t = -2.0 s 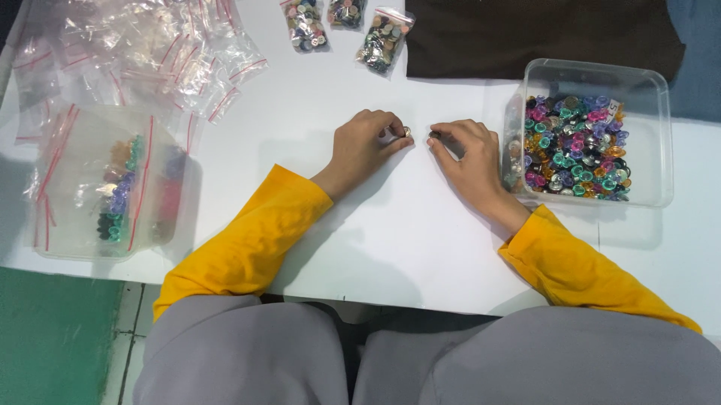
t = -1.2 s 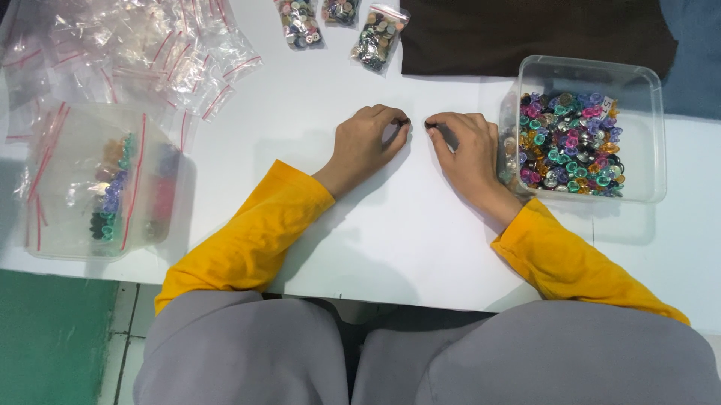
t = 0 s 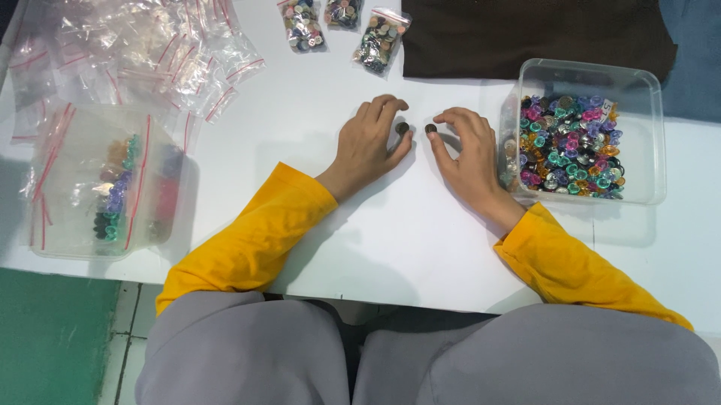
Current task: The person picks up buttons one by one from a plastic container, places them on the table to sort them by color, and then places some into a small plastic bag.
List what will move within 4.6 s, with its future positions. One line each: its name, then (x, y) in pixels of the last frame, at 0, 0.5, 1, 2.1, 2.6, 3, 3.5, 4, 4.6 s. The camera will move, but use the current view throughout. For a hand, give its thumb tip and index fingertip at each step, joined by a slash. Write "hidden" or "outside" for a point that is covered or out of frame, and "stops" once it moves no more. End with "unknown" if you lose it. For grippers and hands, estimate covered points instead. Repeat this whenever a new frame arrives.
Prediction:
dark round metal button: hidden hidden hidden hidden hidden hidden (436, 140) (420, 145) hidden
dark round metal button: hidden hidden hidden hidden hidden (567, 101) (499, 98) (434, 122) (401, 130)
left hand: (410, 131)/(405, 107) (516, 102)/(514, 96) (518, 134)/(529, 128) (553, 130)/(561, 112) (562, 119)/(566, 111) (553, 112)/(573, 98) (410, 92)/(412, 88) (416, 155)/(422, 139) (356, 128)/(361, 123)
right hand: (433, 132)/(435, 122) (541, 102)/(545, 76) (548, 146)/(541, 133) (564, 117)/(577, 95) (563, 114)/(579, 94) (573, 102)/(569, 93) (488, 105)/(492, 88) (430, 125)/(434, 113) (398, 136)/(403, 126)

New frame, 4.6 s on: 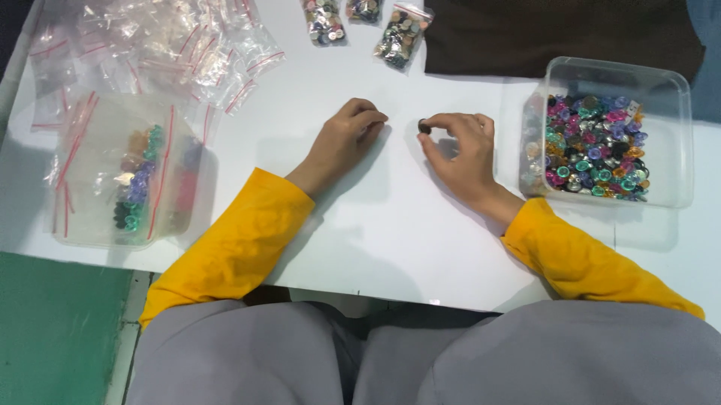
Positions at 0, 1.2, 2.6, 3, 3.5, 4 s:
dark round metal button: (425, 127) (398, 122) stops
left hand: (377, 125)/(383, 119) (368, 126)/(369, 107) (364, 126)/(366, 101) (371, 128)/(368, 102) (498, 143)/(501, 110) (536, 161)/(539, 156)
right hand: (421, 133)/(426, 123) (395, 129)/(398, 120) (425, 130)/(426, 117) (420, 130)/(425, 115) (490, 164)/(492, 145) (555, 166)/(563, 152)

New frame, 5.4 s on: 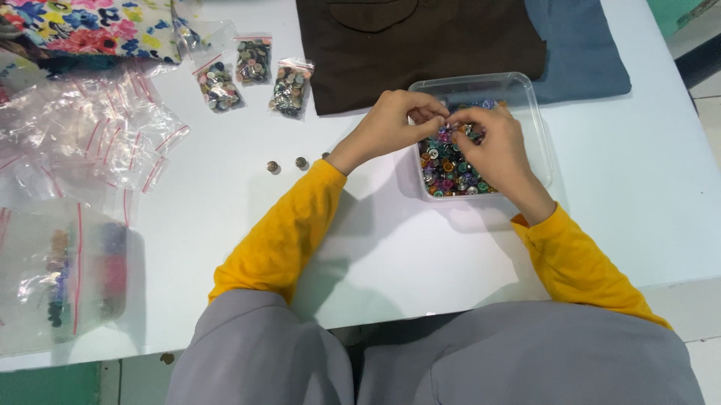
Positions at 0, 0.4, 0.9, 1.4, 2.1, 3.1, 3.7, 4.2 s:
dark round metal button: hidden (412, 115) (369, 151) (335, 180) (328, 171) stops
dark round metal button: hidden (446, 112) (410, 148) (346, 180) (360, 174) (352, 165) (350, 167) (347, 169)
left hand: (439, 121)/(448, 112) (407, 118)/(420, 105) (358, 160)/(363, 147) (326, 187)/(329, 177) (324, 177)/(322, 172) (320, 179)/(321, 169) (391, 120)/(394, 105) (418, 155)/(427, 154)
right hand: (454, 135)/(447, 120) (460, 120)/(447, 109) (420, 151)/(410, 136) (342, 187)/(339, 179) (353, 179)/(352, 176) (351, 174)/(350, 169) (389, 178)/(382, 171) (446, 171)/(447, 152)

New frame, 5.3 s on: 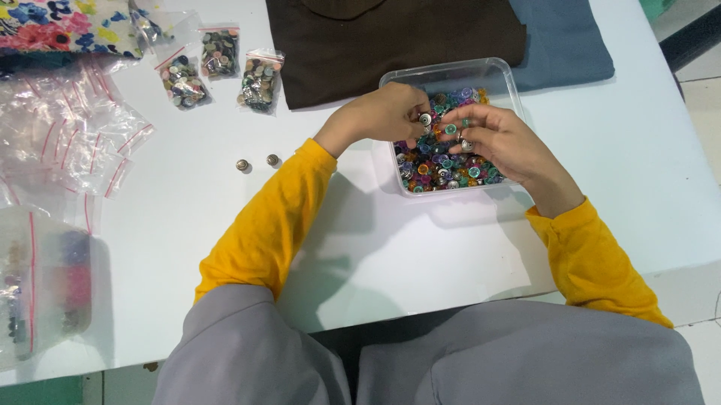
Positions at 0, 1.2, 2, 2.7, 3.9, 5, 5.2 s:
left hand: (418, 131)/(425, 119) (420, 134)/(425, 130) (420, 143)/(429, 108) (442, 137)/(449, 116) (430, 130)/(446, 94) (446, 125)/(458, 120) (448, 122)/(458, 117)
right hand: (464, 134)/(441, 119) (466, 135)/(432, 131) (446, 149)/(439, 121) (481, 127)/(466, 96) (452, 137)/(453, 101) (480, 123)/(464, 99) (472, 123)/(465, 95)

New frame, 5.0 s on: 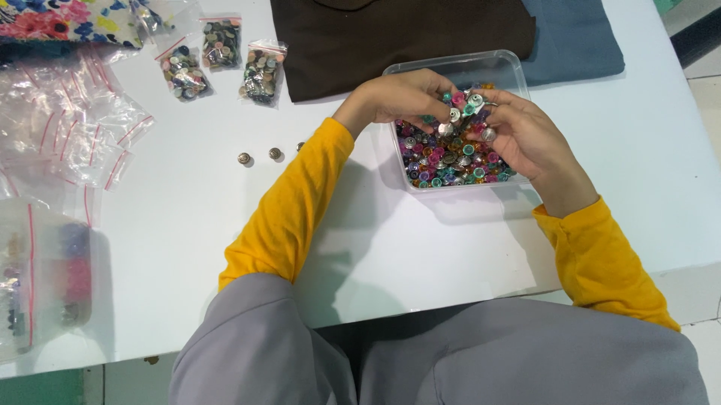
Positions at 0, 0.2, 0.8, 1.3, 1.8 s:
left hand: (452, 120)/(463, 115) (453, 117)/(463, 112) (459, 112)/(464, 111) (467, 109)/(460, 115) (456, 107)/(453, 105)
right hand: (486, 119)/(469, 94) (477, 119)/(470, 90) (474, 123)/(466, 95) (477, 124)/(470, 89) (476, 121)/(477, 78)

